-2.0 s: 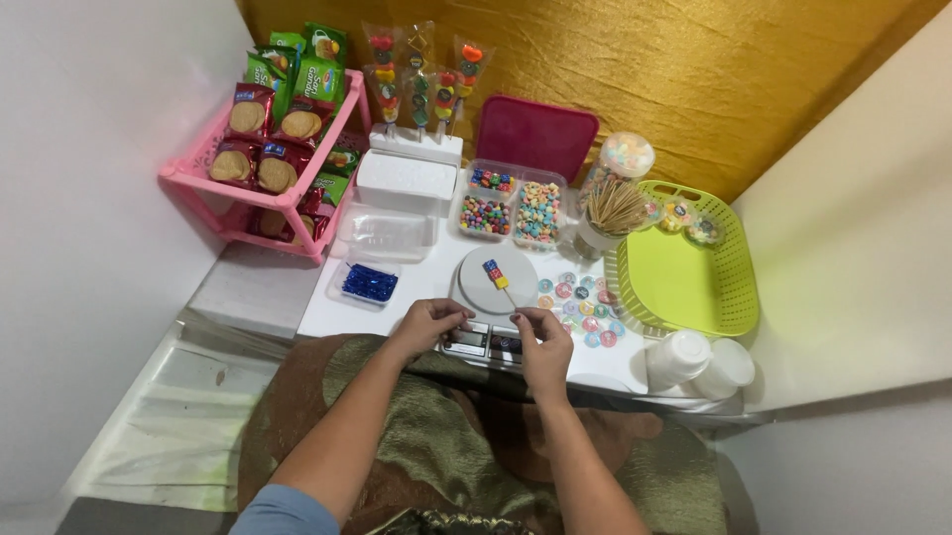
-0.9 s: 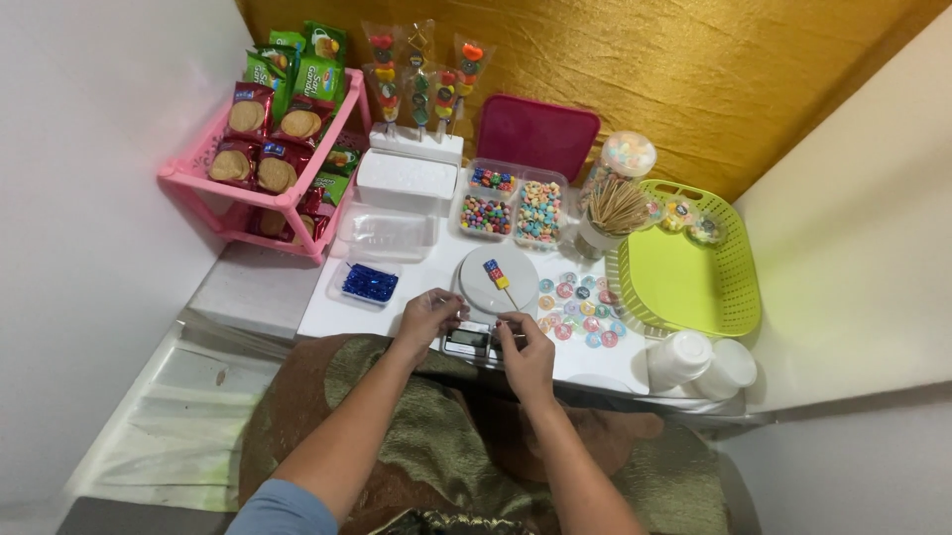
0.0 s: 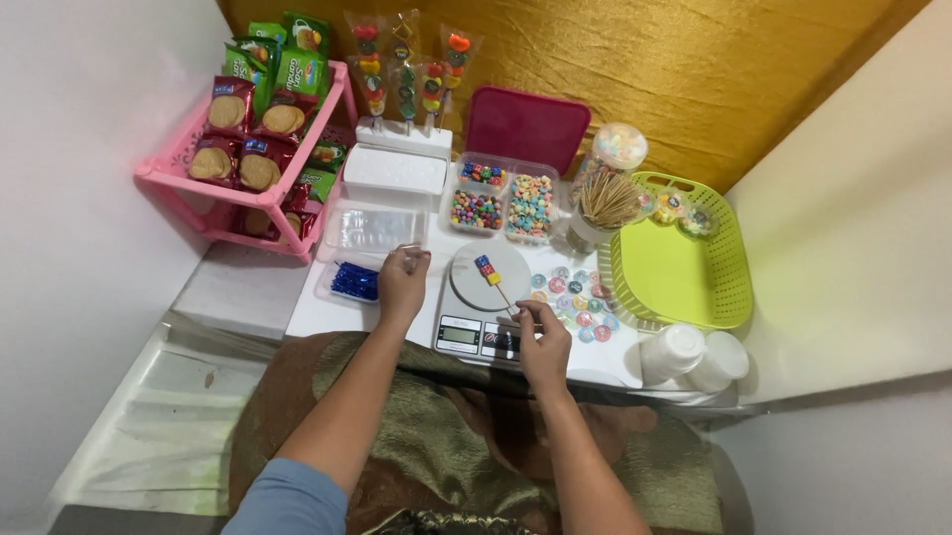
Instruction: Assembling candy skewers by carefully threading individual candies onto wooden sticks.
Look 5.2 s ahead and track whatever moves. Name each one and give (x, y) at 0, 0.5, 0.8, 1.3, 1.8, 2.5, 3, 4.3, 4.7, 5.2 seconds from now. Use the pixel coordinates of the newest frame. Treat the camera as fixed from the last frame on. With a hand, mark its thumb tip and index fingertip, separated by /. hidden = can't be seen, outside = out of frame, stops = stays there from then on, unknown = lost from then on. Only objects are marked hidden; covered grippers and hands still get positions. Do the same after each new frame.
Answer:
skewer with blue, red and yellow candies: (492, 278) (492, 277) (492, 277) (492, 277) (493, 277) (494, 282) (493, 286) (480, 293) (472, 295) (460, 296)
clear plastic sleeve: (408, 257) (403, 254) (404, 256) (404, 254) (433, 285) (434, 285) (435, 283) (439, 295) (451, 296) (460, 299)
left hand: (427, 254)/(423, 256) (424, 252)/(419, 254) (429, 251)/(424, 253) (426, 250)/(420, 250) (436, 282)/(434, 281) (432, 280)/(427, 279) (432, 281)/(427, 279) (456, 302)/(447, 296) (462, 307)/(459, 304) (467, 309)/(463, 311)

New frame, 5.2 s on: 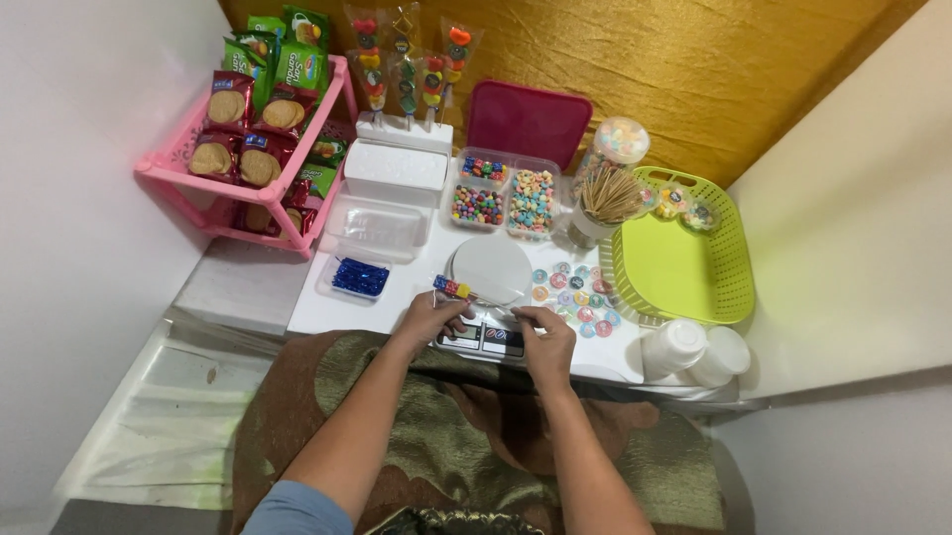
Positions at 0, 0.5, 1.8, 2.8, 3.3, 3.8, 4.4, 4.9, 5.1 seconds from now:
skewer with blue, red and yellow candies: (461, 291) (466, 291) (486, 269) stops
clear plastic sleeve: (461, 294) (475, 297) (493, 278) stops
blue twist tie: hidden hidden hidden hidden (372, 263) (409, 263) (491, 318) (486, 310) (472, 299)
left hand: (468, 304)/(464, 307) (474, 303)/(471, 313) (439, 297)/(444, 282) (359, 279)/(359, 274) (362, 275)/(362, 272) (404, 284)/(406, 262) (480, 331)/(490, 320) (470, 331)/(479, 316) (459, 320)/(462, 304)
right hand: (521, 318)/(513, 311) (518, 318)/(515, 306) (533, 317)/(532, 303) (553, 307)/(548, 302) (554, 307)/(549, 302) (562, 307)/(558, 296) (498, 316)/(500, 311) (540, 305)/(538, 297) (531, 310)/(532, 287)

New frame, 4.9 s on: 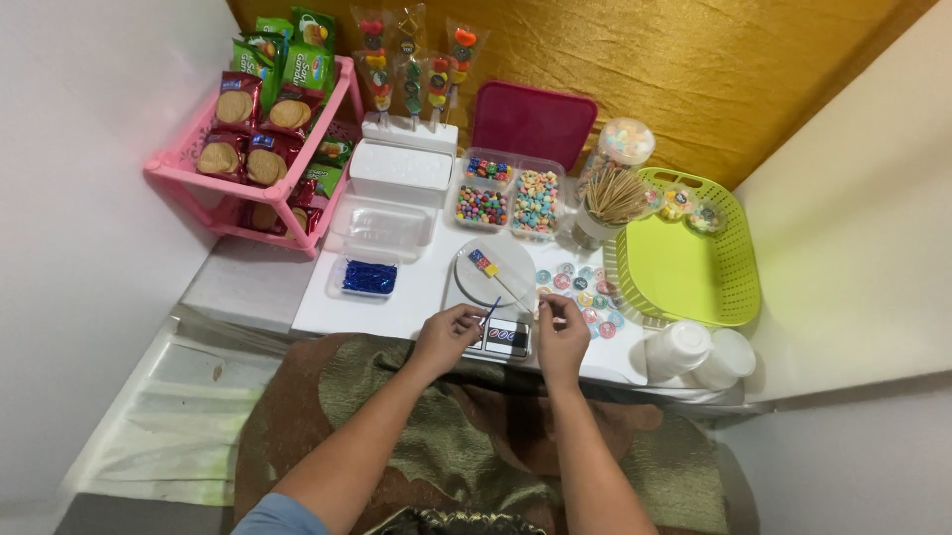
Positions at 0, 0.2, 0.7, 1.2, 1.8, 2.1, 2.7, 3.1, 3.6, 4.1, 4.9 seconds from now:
skewer with blue, red and yellow candies: (489, 269) (489, 269) (492, 273) (493, 276) (495, 283) (498, 286) (528, 272) (498, 279) (468, 262) stops
clear plastic sleeve: (498, 278) (498, 278) (495, 283) (494, 286) (495, 292) (498, 292) (528, 279) (498, 282) (472, 270) stops
blue twist tie: (491, 311) (477, 299) (455, 277) (467, 275) (465, 278) (475, 278) (496, 271) stops
left hand: (475, 331)/(483, 316) (463, 320)/(466, 305) (462, 299)/(466, 289) (484, 297)/(480, 285) (487, 311)/(481, 286) (496, 314)/(494, 290) (485, 280)/(493, 269) (500, 291)/(489, 276) (475, 272)/(463, 258) stops
right hand: (544, 305)/(543, 298) (536, 311)/(537, 288) (527, 305)/(530, 300) (512, 304)/(511, 290) (504, 311)/(508, 296) (501, 314)/(506, 299) (533, 303)/(544, 287) (509, 311)/(519, 289) (506, 323)/(508, 294) stops

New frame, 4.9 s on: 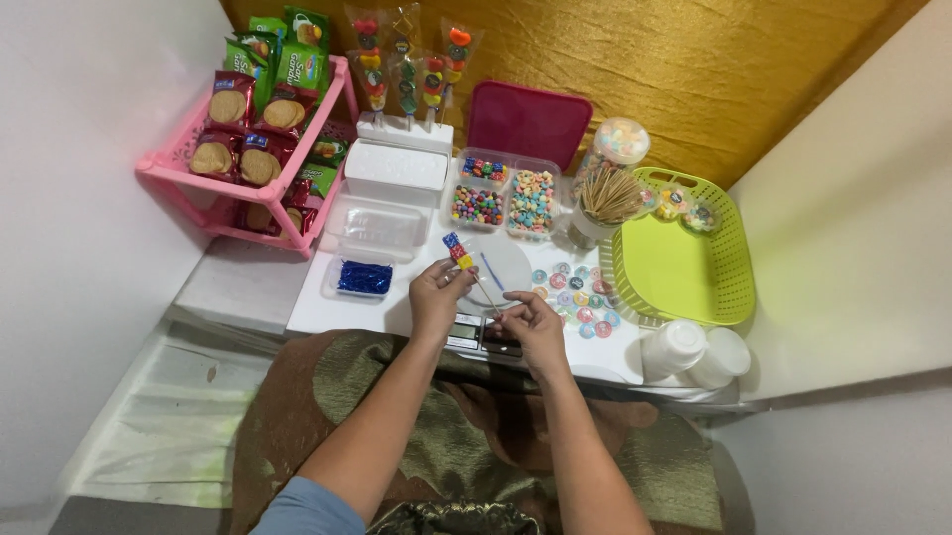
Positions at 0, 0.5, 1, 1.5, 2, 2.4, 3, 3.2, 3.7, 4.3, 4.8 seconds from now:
skewer with blue, red and yellow candies: (464, 260) (482, 268) (497, 279) (500, 280) (505, 283) (506, 287) (516, 277) (511, 277) (509, 279) stops
clear plastic sleeve: (469, 267) (485, 276) (498, 284) (502, 285) (505, 286) (506, 290) (516, 286) (513, 286) (509, 286) stops
left hand: (476, 271)/(464, 258) (490, 282)/(477, 265) (502, 294)/(492, 275) (505, 294)/(498, 273) (509, 298)/(501, 274) (506, 300)/(500, 274) (496, 300)/(494, 294) stops
right hand: (500, 317)/(506, 296) (528, 299)/(524, 284) (517, 304)/(518, 292) (505, 305)/(509, 293) (508, 306)/(506, 301) (509, 312)/(510, 305) (522, 305)/(525, 295) (518, 305)/(522, 293) (514, 305)/(517, 294) (510, 302)/(512, 292) (508, 304)/(509, 295)

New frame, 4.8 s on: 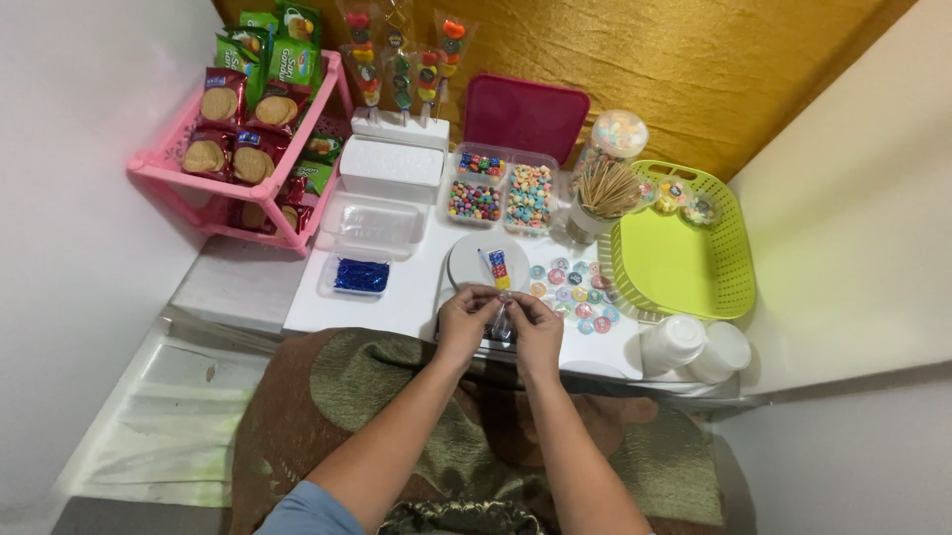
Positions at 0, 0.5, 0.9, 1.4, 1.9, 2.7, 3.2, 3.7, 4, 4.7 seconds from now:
skewer with blue, red and yellow candies: (501, 279) (503, 281) (503, 281) (494, 287) (513, 288) (522, 284) (514, 287) (508, 287) stops
clear plastic sleeve: (503, 284) (503, 284) (503, 283) (494, 287) (513, 288) (522, 284) (513, 285) (506, 285) stops
blue twist tie: (486, 265) (486, 265) (486, 265) (486, 265) (486, 265) (496, 284) (505, 294) stops
left hand: (501, 300)/(498, 293) (501, 301)/(500, 294) (503, 303)/(501, 296) (496, 305)/(494, 296) (497, 307)/(503, 290) (485, 283)/(486, 289) (505, 302)/(510, 292) (516, 301)/(508, 297) stops

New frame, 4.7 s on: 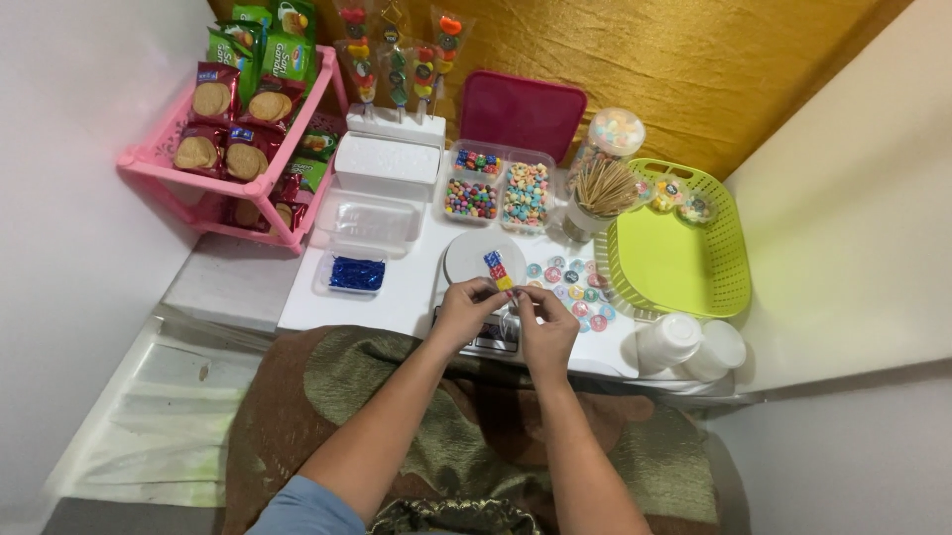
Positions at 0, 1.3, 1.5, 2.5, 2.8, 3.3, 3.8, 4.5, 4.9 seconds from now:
left hand: (515, 293)/(510, 295) (510, 295)/(503, 292) (498, 293)/(507, 286) (504, 299)/(502, 291) (507, 296)/(500, 292) (505, 292)/(503, 287) (504, 297)/(500, 283) (496, 298)/(494, 288) (497, 296)/(492, 285)

